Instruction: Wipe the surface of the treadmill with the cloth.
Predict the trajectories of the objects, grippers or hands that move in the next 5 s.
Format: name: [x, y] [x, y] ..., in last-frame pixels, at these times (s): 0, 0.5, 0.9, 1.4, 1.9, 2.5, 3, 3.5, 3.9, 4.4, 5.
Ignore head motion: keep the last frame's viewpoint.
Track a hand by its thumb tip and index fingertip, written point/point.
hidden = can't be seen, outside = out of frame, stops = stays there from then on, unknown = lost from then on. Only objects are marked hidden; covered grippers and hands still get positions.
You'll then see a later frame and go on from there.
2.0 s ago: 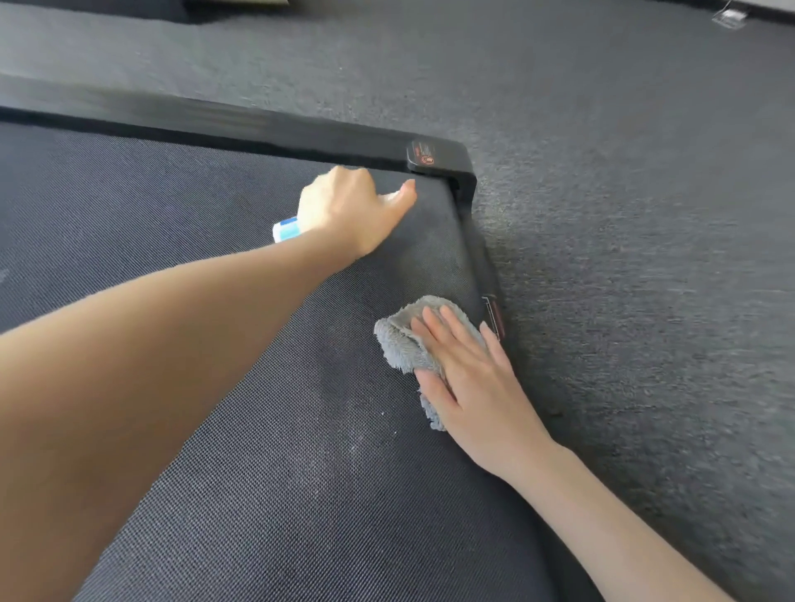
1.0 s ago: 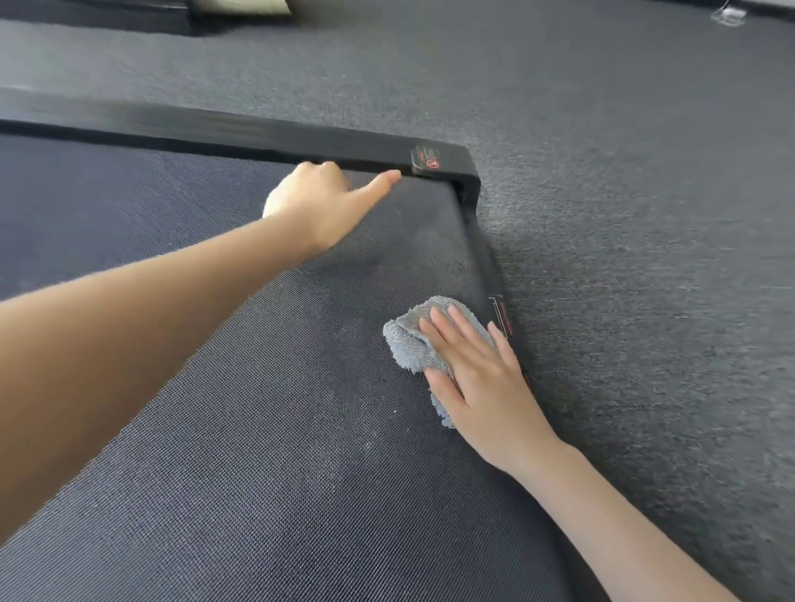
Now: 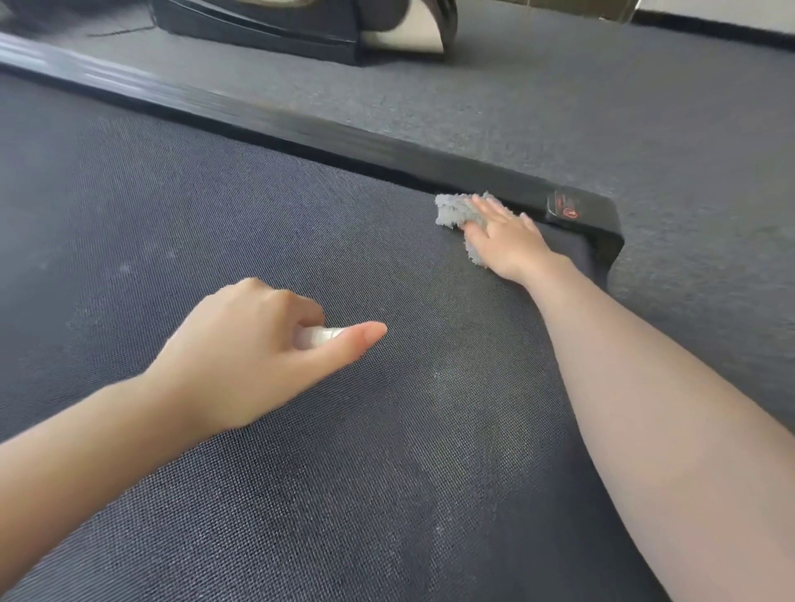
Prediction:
gray cleaning cloth: [467, 217] [379, 313] [318, 586] outside [487, 330] [555, 246] [547, 300] [547, 511] outside outside [446, 306]
white and blue spray bottle: [308, 338] [269, 371] [211, 424] [249, 449] [329, 405] [398, 350] [391, 380] [337, 531] [222, 542] [201, 477] [188, 444]
left hand: [381, 334]/[271, 354] [352, 371]/[225, 384] [315, 433]/[182, 440] [353, 472]/[205, 454] [419, 418]/[285, 419] [483, 354]/[361, 361] [493, 400]/[351, 394] [493, 585]/[284, 511] outside/[209, 507] [316, 522]/[189, 477] [286, 476]/[181, 455]
right hand: [470, 223]/[472, 198] [385, 327]/[359, 276] outside/[293, 552] outside [492, 345]/[477, 300] [560, 251]/[565, 224] [551, 320]/[553, 281] [566, 551]/[528, 470] outside outside/[359, 580] [444, 316]/[443, 273]

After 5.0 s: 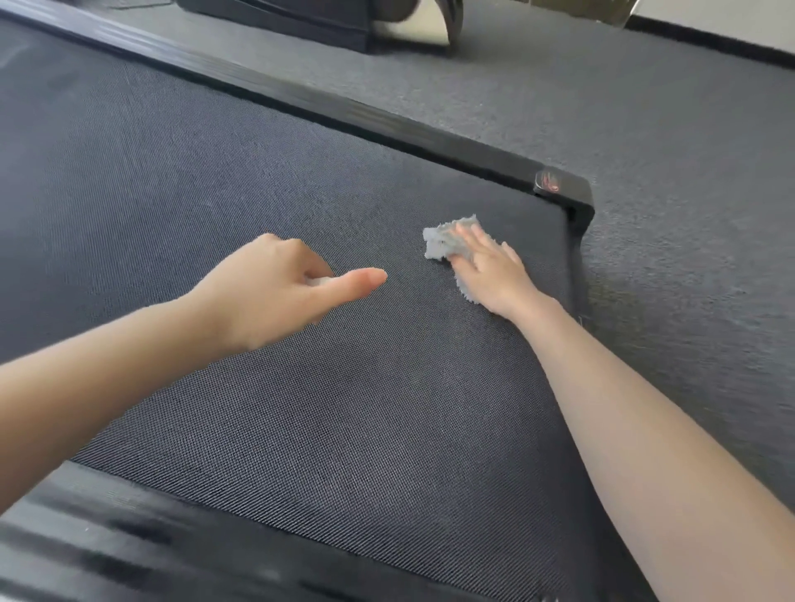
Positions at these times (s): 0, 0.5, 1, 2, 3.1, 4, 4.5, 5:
gray cleaning cloth: [455, 247] [487, 264] [487, 265] [438, 317] [436, 332] [418, 337] [460, 280] [473, 273]
white and blue spray bottle: [316, 282] [315, 277] [310, 295] hidden [343, 265] hidden hidden hidden
left hand: [385, 283]/[294, 306] [450, 258]/[387, 284] [453, 274]/[381, 303] [409, 236]/[333, 283] [400, 252]/[322, 301] [394, 229]/[322, 300] [405, 242]/[336, 310] [410, 253]/[343, 313]
right hand: [454, 252]/[453, 223] [488, 274]/[489, 241] [487, 272]/[490, 242] [448, 326]/[436, 285] [424, 361]/[436, 302] [418, 350]/[414, 305] [454, 287]/[460, 258] [472, 277]/[475, 252]

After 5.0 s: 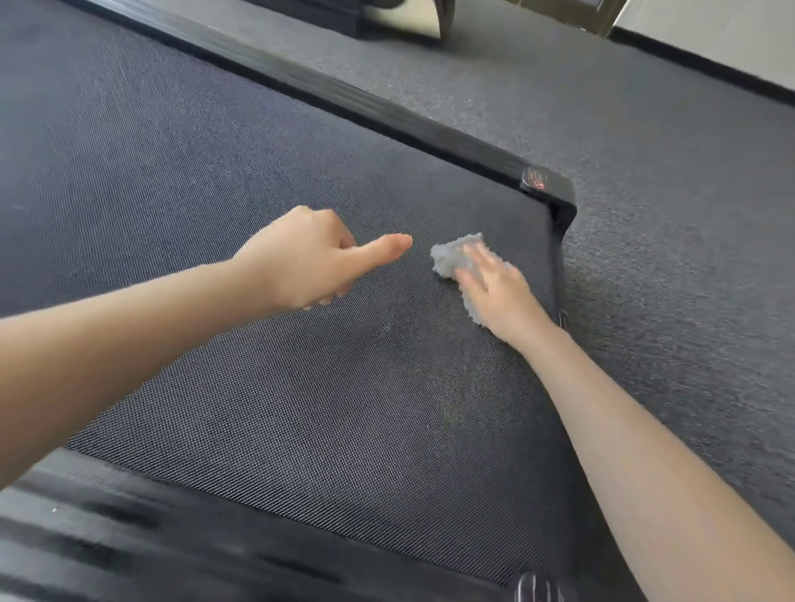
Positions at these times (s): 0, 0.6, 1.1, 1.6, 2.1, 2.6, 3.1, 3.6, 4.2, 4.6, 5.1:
gray cleaning cloth: [461, 263] [475, 258] [433, 261] [389, 240] [362, 285] [477, 244] [475, 241] [356, 280] [399, 237] [378, 273] [375, 262]
white and blue spray bottle: hidden [291, 264] [352, 249] [297, 209] [315, 219] [280, 208] hidden hidden hidden hidden hidden
left hand: [406, 236]/[334, 294] [445, 242]/[374, 272] [400, 238]/[329, 279] [346, 195]/[275, 244] [361, 207]/[290, 252] [409, 187]/[356, 214] [409, 191]/[352, 229] [370, 160]/[305, 229] [350, 164]/[289, 241] [357, 165]/[295, 238] [363, 170]/[296, 247]
right hand: [460, 267]/[463, 243] [473, 258]/[484, 238] [434, 260]/[438, 239] [395, 244]/[395, 219] [372, 295]/[356, 261] [473, 248]/[484, 229] [472, 239]/[484, 223] [356, 290]/[348, 256] [404, 243]/[403, 217] [384, 273]/[379, 245] [383, 271]/[382, 235]

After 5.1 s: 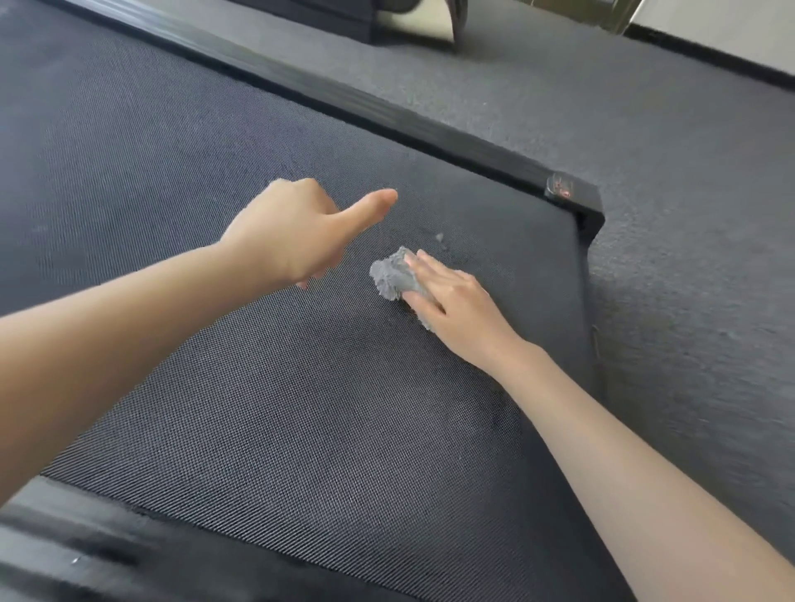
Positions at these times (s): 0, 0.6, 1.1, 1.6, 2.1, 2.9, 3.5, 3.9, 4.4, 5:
gray cleaning cloth: [399, 279] [374, 356] [520, 228] [369, 290] [473, 289] [391, 370] [524, 317] [462, 381] [467, 454] [490, 434]
white and blue spray bottle: hidden hidden hidden hidden hidden hidden hidden hidden [319, 405] [330, 315]
left hand: [392, 189]/[322, 270] [392, 193]/[320, 276] [379, 180]/[312, 258] [378, 172]/[305, 260] [377, 179]/[301, 268] [403, 246]/[318, 326] [445, 331]/[332, 373] [454, 341]/[353, 387] [452, 316]/[359, 375] [400, 314]/[362, 300]
right hand: [408, 289]/[406, 250] [397, 369]/[372, 333] [522, 237]/[533, 228] [382, 307]/[368, 271] [481, 299]/[467, 275] [406, 395]/[384, 350] [531, 329]/[528, 290] [473, 405]/[461, 356] [480, 411]/[476, 366] [494, 393]/[500, 383]

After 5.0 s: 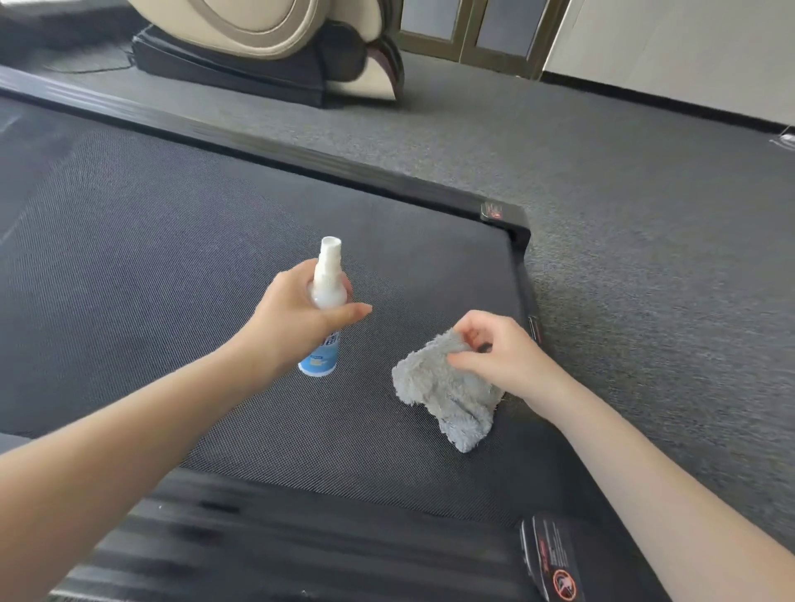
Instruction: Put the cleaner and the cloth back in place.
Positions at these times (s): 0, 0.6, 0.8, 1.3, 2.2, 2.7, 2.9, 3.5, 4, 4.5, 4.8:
gray cleaning cloth: [450, 389] [451, 193] [476, 66] hidden hidden hidden hidden hidden hidden hidden hidden
white and blue spray bottle: [324, 313] [311, 141] [319, 5] hidden hidden hidden hidden hidden hidden hidden hidden
left hand: [373, 307]/[345, 300] [356, 133]/[331, 129] [370, 1]/outside unknown
right hand: [449, 360]/[451, 350] [452, 167]/[477, 148] [475, 36]/[508, 9] unknown

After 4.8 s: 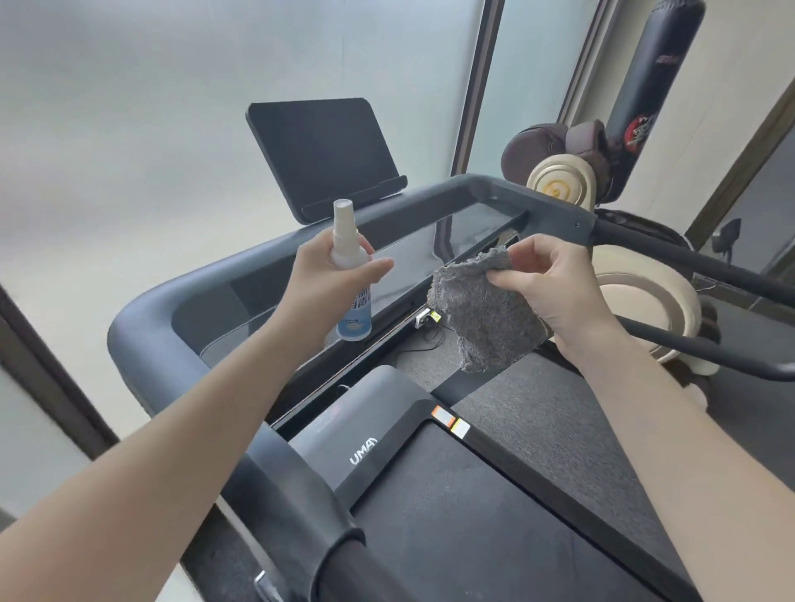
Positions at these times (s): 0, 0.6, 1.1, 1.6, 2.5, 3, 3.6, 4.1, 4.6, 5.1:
gray cleaning cloth: [486, 310] [433, 269] [447, 277] [483, 293] [579, 343] [548, 352] [568, 350] [553, 356] [532, 346] [546, 355]
white and blue spray bottle: [350, 274] [333, 237] [333, 241] stops
left hand: [390, 257]/[370, 255] [365, 230]/[347, 228] [368, 239]/[349, 209] [331, 203]/[307, 173] [572, 269]/[582, 289] [549, 284]/[556, 309] [489, 240]/[492, 271] [560, 250]/[581, 263] [585, 256]/[592, 259] [606, 260]/[609, 284]
right hand: [483, 272]/[497, 263] [432, 236]/[446, 227] [447, 246]/[460, 237] [491, 256]/[504, 247] [622, 297]/[659, 295] [586, 313]/[582, 318] [754, 312]/[750, 315] [679, 257]/[674, 257] [620, 275]/[616, 262] [604, 279]/[621, 253]

